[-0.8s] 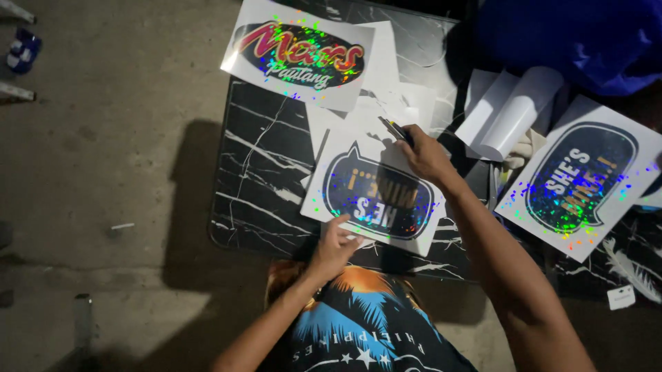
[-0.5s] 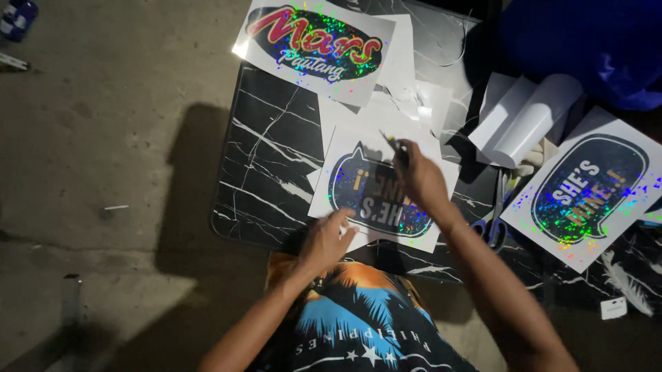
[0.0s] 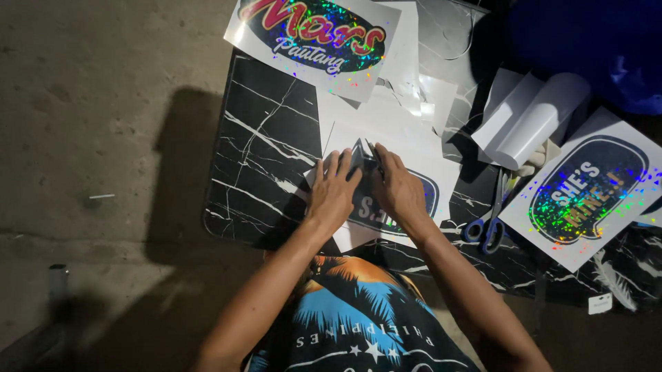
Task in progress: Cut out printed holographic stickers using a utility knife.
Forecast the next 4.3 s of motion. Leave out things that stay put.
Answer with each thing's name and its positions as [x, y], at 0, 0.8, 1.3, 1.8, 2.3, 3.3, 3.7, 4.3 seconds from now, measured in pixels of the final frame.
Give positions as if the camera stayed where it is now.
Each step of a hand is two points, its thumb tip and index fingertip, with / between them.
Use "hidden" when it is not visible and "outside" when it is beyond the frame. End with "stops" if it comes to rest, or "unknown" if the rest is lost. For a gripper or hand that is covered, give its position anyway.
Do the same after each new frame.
utility knife: [374, 154] [364, 147] [362, 146] [362, 147] [362, 149] [367, 158] [366, 163] [371, 168]
right hand: [374, 174]/[378, 145] [369, 166]/[370, 137] [369, 164]/[369, 136] [371, 166]/[367, 137] [368, 166]/[368, 139] [370, 173]/[369, 150] stops

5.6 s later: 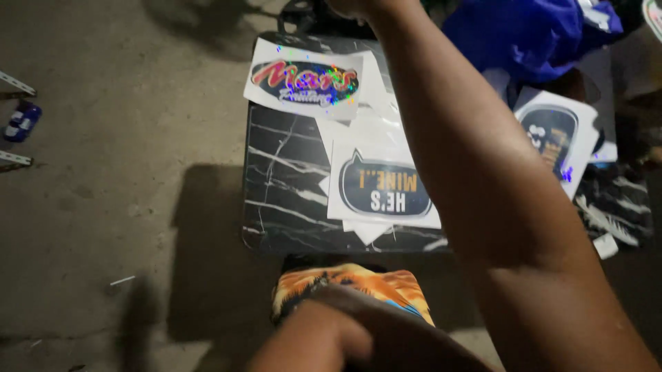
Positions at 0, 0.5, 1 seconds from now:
left hand: [453, 297]/[451, 292] [449, 326]/[455, 315] [446, 299]/[457, 286]

